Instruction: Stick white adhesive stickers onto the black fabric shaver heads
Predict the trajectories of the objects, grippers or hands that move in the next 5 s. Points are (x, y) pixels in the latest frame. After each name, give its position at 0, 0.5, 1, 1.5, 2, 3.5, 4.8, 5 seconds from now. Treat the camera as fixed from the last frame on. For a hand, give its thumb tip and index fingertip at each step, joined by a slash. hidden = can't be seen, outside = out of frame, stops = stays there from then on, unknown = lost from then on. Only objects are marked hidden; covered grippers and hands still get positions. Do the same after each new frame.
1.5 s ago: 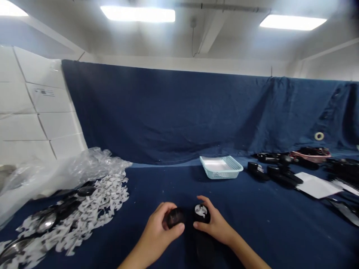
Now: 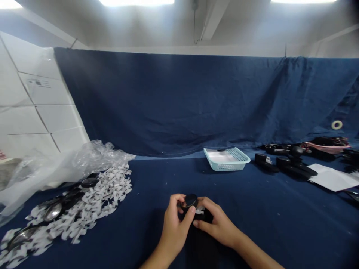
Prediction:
black fabric shaver: (203, 234) (203, 235) (204, 231) (204, 212) (196, 205) (195, 209) (207, 218) (205, 217)
round black-rimmed metal mesh cap: (190, 201) (199, 209) (198, 206) (191, 193) (185, 202) (182, 208) (188, 204) (188, 202)
left hand: (191, 207)/(186, 202) (200, 217)/(203, 203) (200, 213)/(200, 197) (191, 203)/(190, 187) (188, 200)/(191, 198) (183, 195)/(187, 209) (192, 213)/(190, 195) (191, 210)/(186, 189)
right hand: (197, 224)/(194, 212) (197, 223)/(201, 188) (197, 221)/(200, 190) (208, 197)/(199, 190) (203, 214)/(201, 189) (203, 223)/(196, 199) (206, 200)/(201, 196) (205, 202)/(201, 194)

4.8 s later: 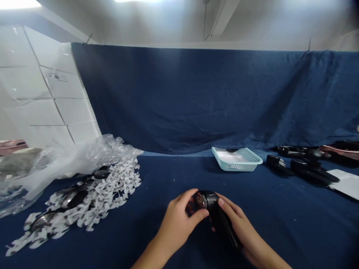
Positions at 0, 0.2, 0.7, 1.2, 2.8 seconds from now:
black fabric shaver: (219, 217) (217, 215) (216, 214) (217, 214) (215, 248)
round black-rimmed metal mesh cap: (199, 201) (199, 198) (194, 202) (199, 200) (191, 218)
left hand: (204, 210)/(201, 191) (203, 207)/(196, 186) (206, 213)/(198, 187) (204, 209)/(198, 187) (199, 218)/(193, 210)
right hand: (218, 198)/(212, 194) (217, 200)/(212, 192) (216, 202)/(212, 192) (216, 202)/(210, 191) (205, 206)/(190, 239)

